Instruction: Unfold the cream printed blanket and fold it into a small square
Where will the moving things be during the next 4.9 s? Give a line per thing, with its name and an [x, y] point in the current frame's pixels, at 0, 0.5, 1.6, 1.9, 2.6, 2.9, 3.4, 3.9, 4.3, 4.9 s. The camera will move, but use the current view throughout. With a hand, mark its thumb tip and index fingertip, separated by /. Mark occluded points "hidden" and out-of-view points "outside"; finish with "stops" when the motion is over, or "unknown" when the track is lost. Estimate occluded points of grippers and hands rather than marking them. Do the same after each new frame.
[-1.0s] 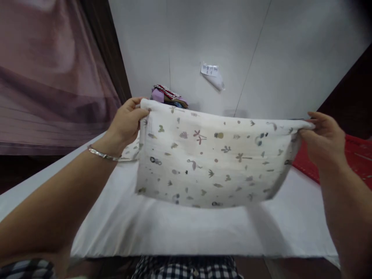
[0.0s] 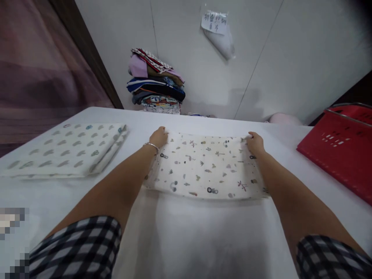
cream blanket with animal and plant print: [207, 164] [205, 165] [204, 178] [202, 176] [203, 175] [203, 176] [202, 176] stops
left hand: [167, 134]/[166, 128] [150, 164]/[150, 158] [133, 190]/[135, 190] [136, 188]/[138, 189] [137, 188]/[134, 191] [135, 189]/[133, 193] [136, 192]/[135, 194] [136, 191]/[136, 188] [132, 184]/[133, 183] [144, 189]/[141, 189]
right hand: [248, 140]/[248, 133] [256, 174]/[254, 166] [160, 193]/[156, 191] [150, 191]/[145, 187] [155, 193]/[149, 189] [156, 193]/[151, 188] [153, 192]/[150, 189] [150, 183]/[138, 176] [147, 182]/[143, 176] [148, 182]/[143, 170]

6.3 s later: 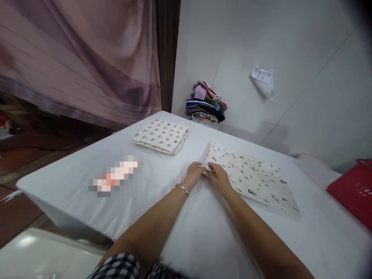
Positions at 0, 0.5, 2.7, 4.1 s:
cream blanket with animal and plant print: [251, 174] [246, 171] [242, 169] [248, 182]
left hand: [206, 169]/[202, 164] [208, 165]/[202, 162] [201, 163]/[197, 159] [199, 175]/[198, 175]
right hand: [210, 171]/[207, 164] [207, 176]/[202, 168] [288, 206]/[295, 207] [234, 168]/[230, 158]

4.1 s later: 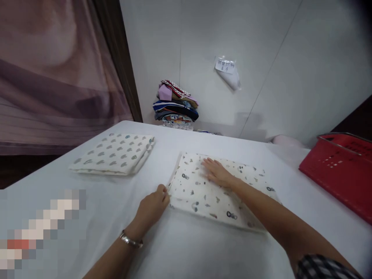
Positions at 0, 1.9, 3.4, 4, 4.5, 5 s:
cream blanket with animal and plant print: [222, 188] [209, 183] [217, 182] [217, 186] [224, 191] [225, 192]
right hand: [206, 175]/[203, 164] [244, 172]/[245, 164] [282, 219]/[282, 221] [274, 225]/[284, 229] [295, 229]/[303, 232] [306, 235]/[307, 224]

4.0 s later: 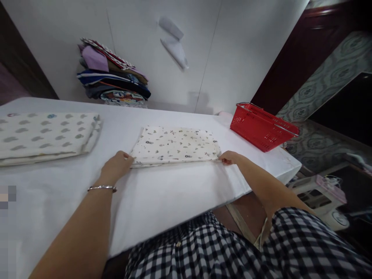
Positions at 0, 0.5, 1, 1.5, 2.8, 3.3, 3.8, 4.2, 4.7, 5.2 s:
cream blanket with animal and plant print: [178, 145] [184, 147] [184, 147] [187, 145] [187, 143] [181, 142] [180, 136] [186, 139] [186, 145] [187, 146]
left hand: [132, 158]/[128, 159] [144, 163]/[142, 162] [144, 163]/[140, 163] [165, 167]/[160, 162] [145, 155]/[152, 152] unknown
right hand: [216, 159]/[220, 158] [225, 157]/[228, 156] [229, 156]/[230, 152] [225, 160]/[222, 158] [227, 147]/[221, 147] [213, 103]/[211, 104] [211, 104]/[208, 104] [220, 139]/[216, 141] [223, 156]/[219, 156] [224, 159]/[219, 158]

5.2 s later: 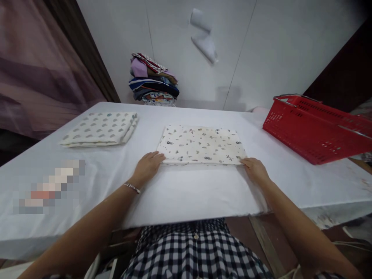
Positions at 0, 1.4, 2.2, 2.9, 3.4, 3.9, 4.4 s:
left hand: [158, 162]/[166, 158] [167, 164]/[173, 158] [185, 135]/[182, 129] [185, 132]/[181, 127] [184, 132]/[181, 127] [172, 135]/[169, 129] [157, 152]/[158, 154]
right hand: [245, 164]/[239, 162] [235, 165]/[231, 158] [209, 135]/[210, 131] [195, 134]/[196, 129] [219, 134]/[223, 130] [211, 144]/[211, 138] [188, 149]/[190, 142]

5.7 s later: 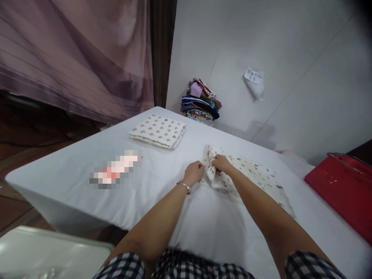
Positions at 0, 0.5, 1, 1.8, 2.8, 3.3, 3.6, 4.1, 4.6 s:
left hand: [205, 167]/[203, 170] [203, 173]/[202, 171] [202, 165]/[202, 168] [210, 166]/[203, 169] [212, 168]/[207, 170] [212, 172]/[209, 175] [212, 173]/[209, 175] [212, 171]/[211, 179] [209, 170]/[210, 173]
right hand: [212, 163]/[212, 162] [210, 164]/[209, 163] [203, 161]/[206, 166] [289, 196]/[288, 201] [283, 191]/[284, 193] [281, 184]/[283, 191] [274, 173]/[277, 177] [267, 167]/[271, 165] [230, 172]/[227, 168]

